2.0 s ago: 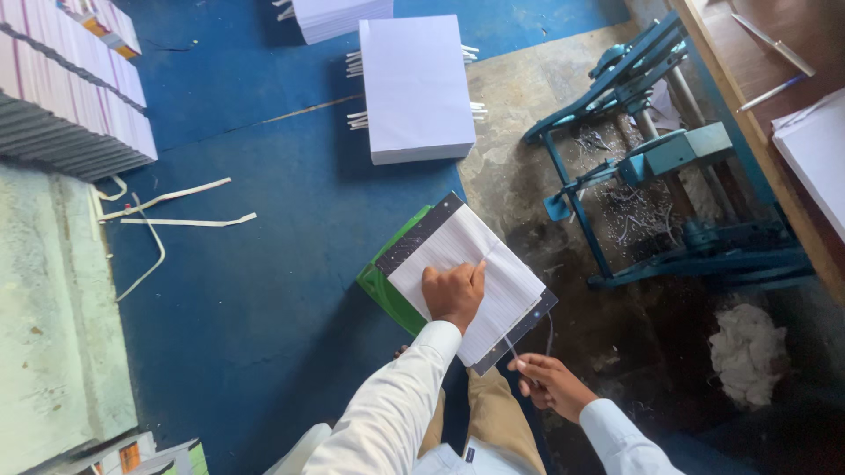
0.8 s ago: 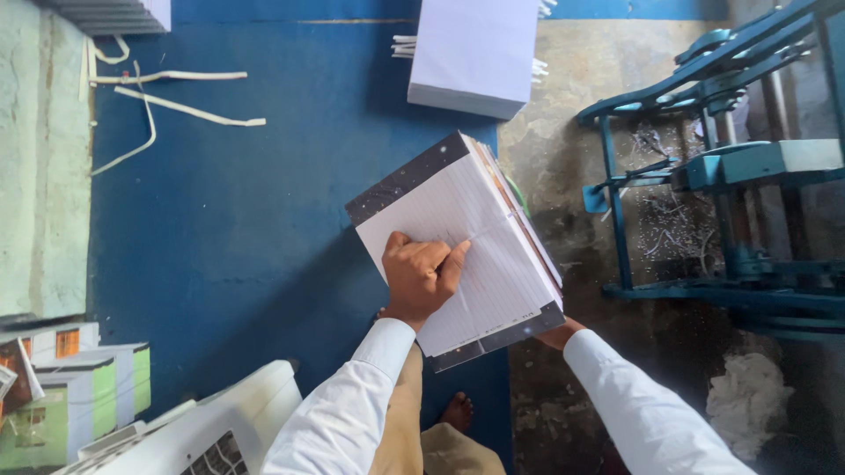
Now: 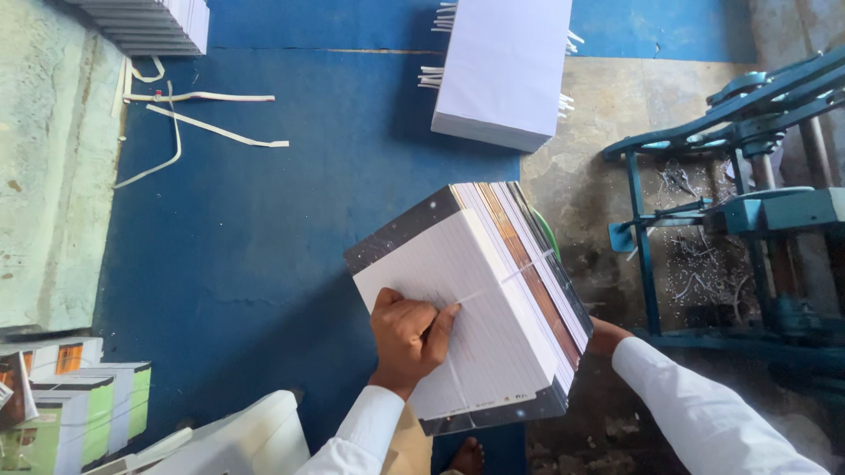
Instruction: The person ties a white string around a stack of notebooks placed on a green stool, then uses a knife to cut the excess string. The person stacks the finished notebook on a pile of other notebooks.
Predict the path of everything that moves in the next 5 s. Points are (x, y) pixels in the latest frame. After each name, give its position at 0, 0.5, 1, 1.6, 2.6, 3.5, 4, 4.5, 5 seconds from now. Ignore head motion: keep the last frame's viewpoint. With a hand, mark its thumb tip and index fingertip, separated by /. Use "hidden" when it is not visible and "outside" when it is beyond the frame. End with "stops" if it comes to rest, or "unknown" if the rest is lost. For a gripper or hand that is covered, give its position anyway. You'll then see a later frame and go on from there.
white string: (467, 301) (478, 298) (490, 300) (469, 166) (454, 165) (492, 167) (494, 169) (530, 191) (547, 216)
stack of dark-covered notebooks with lined top sheet: (467, 306) (457, 258) (451, 230) (434, 189) (488, 183) (524, 181) (543, 192) (549, 211) (592, 211)
left hand: (454, 305)/(430, 339) (462, 295)/(435, 328) (471, 290)/(445, 320) (490, 281)/(464, 306) (551, 256)/(527, 275) (568, 232)/(550, 255) (563, 228)/(547, 248) (547, 236)/(535, 254) (532, 233)/(536, 231)
right hand: (551, 310)/(539, 314) (539, 259)/(539, 272) (526, 183)/(534, 185) (461, 159)/(465, 141) (442, 139)/(445, 137) (508, 141)/(505, 139) (509, 164)/(500, 161) (562, 205)/(553, 193) (562, 234)/(565, 224)

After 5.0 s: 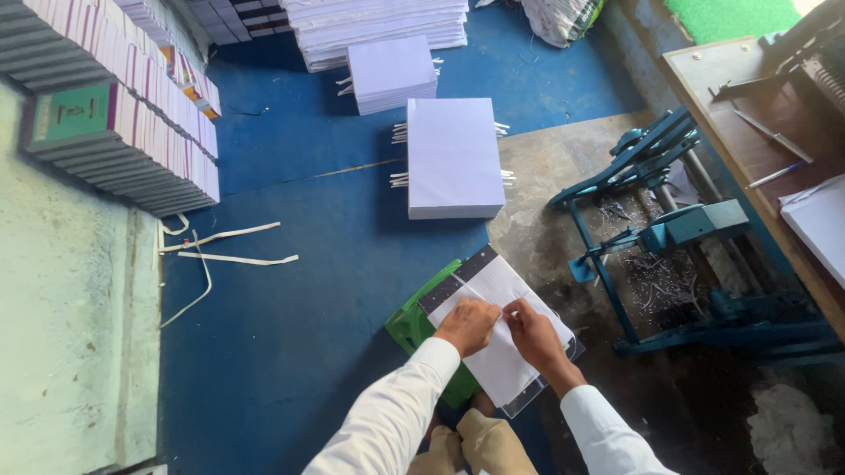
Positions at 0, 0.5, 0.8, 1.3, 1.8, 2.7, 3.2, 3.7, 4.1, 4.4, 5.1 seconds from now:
white string: (496, 307) (499, 317) (497, 315) (485, 311) (472, 310) (473, 316) (485, 323) (493, 320) (485, 318) (483, 314) (489, 303)
left hand: (490, 321)/(493, 318) (495, 307)/(496, 308) (505, 305)/(491, 297) (483, 296)/(479, 289) (464, 314)/(466, 301) (465, 323)/(459, 315) (465, 302)/(478, 307) (469, 296)/(459, 315) (468, 274)/(455, 291) (473, 272)/(461, 290) (472, 304)/(462, 319)
right hand: (508, 318)/(508, 310) (507, 323)/(507, 321) (495, 322)/(501, 315) (482, 319)/(483, 313) (478, 316)/(479, 314) (478, 318)/(476, 317) (499, 338)/(507, 353) (546, 311)/(537, 338) (535, 302)/(533, 332) (523, 303)/(518, 328) (514, 260)/(515, 283)

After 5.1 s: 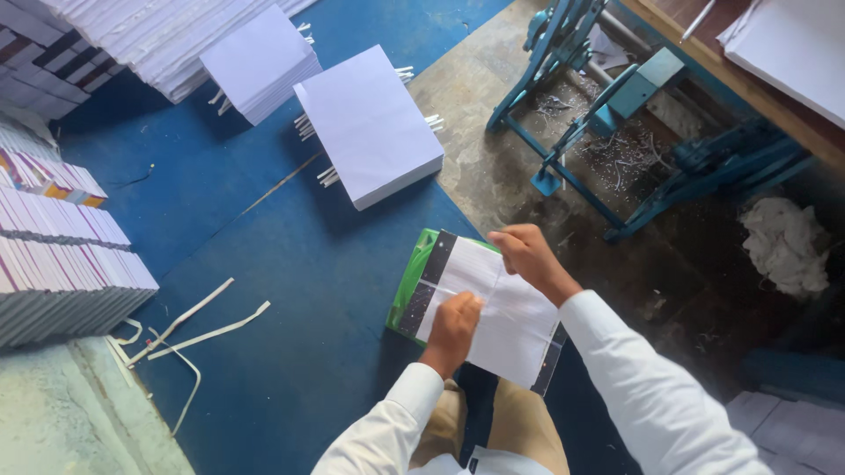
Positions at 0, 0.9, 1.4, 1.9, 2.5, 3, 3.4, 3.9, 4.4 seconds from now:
white string: (491, 290) (433, 263) (495, 277) (502, 290) (492, 298) (506, 305) (505, 305) (507, 311) (497, 304)
left hand: (475, 299)/(472, 318) (492, 284)/(476, 296) (487, 310)/(476, 312) (462, 270)/(472, 288) (450, 261)/(448, 274) (473, 304)/(476, 302) (485, 302)/(466, 311) (476, 307)/(459, 316) (495, 325)/(485, 341)
right hand: (495, 234)/(507, 257) (398, 245)/(401, 247) (510, 200)/(530, 225) (545, 235)/(561, 267) (525, 292)/(536, 314) (535, 273)/(548, 298) (534, 274)/(546, 302) (545, 280)/(556, 306) (499, 231)/(516, 251)

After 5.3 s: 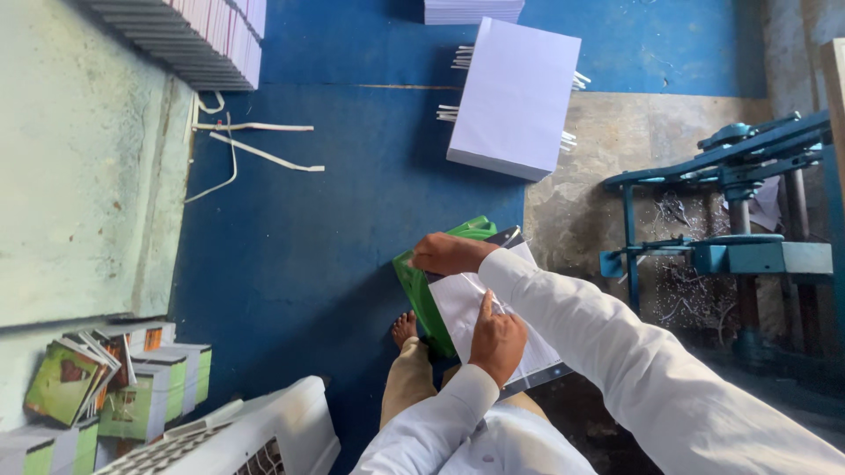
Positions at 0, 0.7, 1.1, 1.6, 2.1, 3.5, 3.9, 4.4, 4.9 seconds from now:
white string: (473, 284) (486, 283) (487, 291) (491, 303) (490, 306) (493, 318) stops
left hand: (509, 323)/(505, 329) (510, 327)/(505, 330) (512, 326)/(511, 317) (515, 330)/(513, 320) (508, 330)/(514, 306) (484, 309)/(484, 307) (477, 311)/(485, 304) (492, 308)/(487, 306) (492, 302)/(483, 310)
right hand: (410, 262)/(423, 267) (457, 225)/(470, 222) (491, 292)/(515, 310) (492, 300)/(516, 312) (494, 302)/(515, 310) (499, 316)/(507, 321) (502, 310)/(511, 317) (514, 311)/(526, 315) (501, 325)/(501, 326)

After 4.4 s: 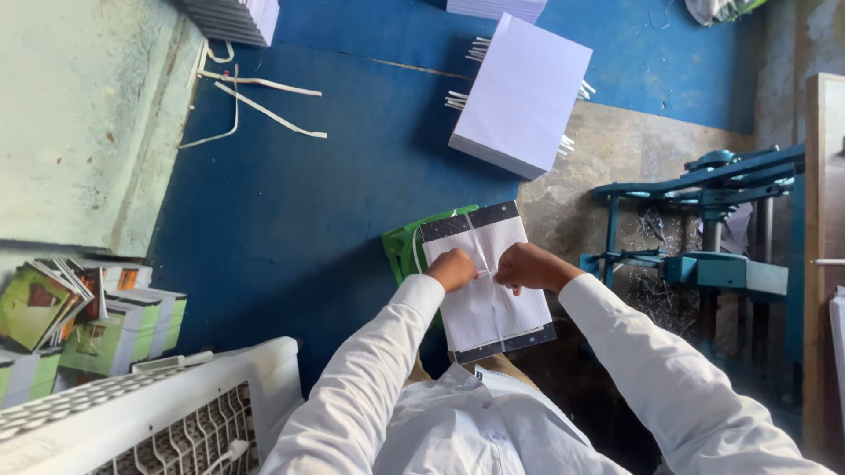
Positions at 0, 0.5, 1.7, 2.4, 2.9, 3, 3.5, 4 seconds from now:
right hand: (499, 276)/(509, 282) (486, 283)/(486, 285) (509, 263)/(512, 263) (490, 280)/(494, 270) (504, 262)/(494, 271) (507, 262)/(500, 268) (523, 265)/(521, 278) (527, 272)/(519, 284)

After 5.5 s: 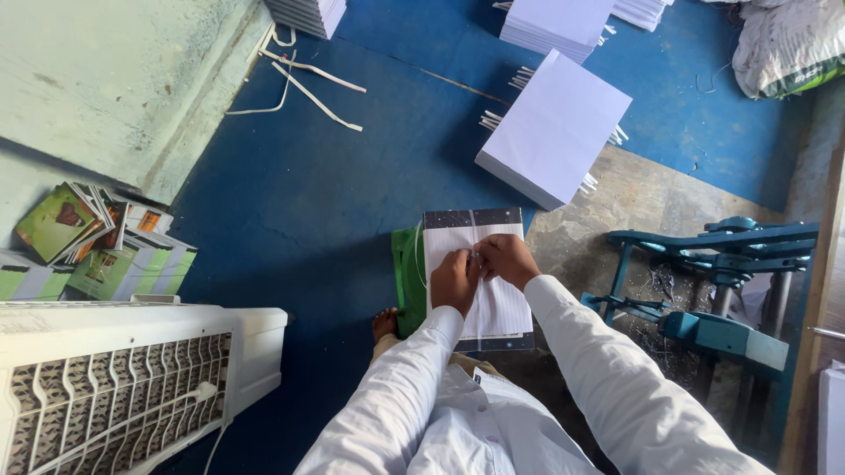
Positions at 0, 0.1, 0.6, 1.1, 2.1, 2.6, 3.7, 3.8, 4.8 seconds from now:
white string: (478, 261) (478, 262) (481, 272) (480, 271) (476, 267) (477, 258) (472, 270) (472, 271) (438, 283)
left hand: (474, 255)/(470, 258) (473, 255)/(467, 245) (470, 265)/(475, 270) (477, 264)/(475, 273) (457, 252)/(461, 258) (482, 259)/(472, 274) (450, 264)/(437, 279) (451, 269)/(438, 282) (439, 293)/(426, 302)
right hand: (479, 245)/(475, 253) (478, 246)/(476, 254) (495, 257)/(488, 243) (486, 270)/(489, 269) (500, 245)/(501, 261) (488, 240)/(481, 253) (505, 241)/(498, 253) (511, 239)/(508, 251) (449, 260)/(461, 265)

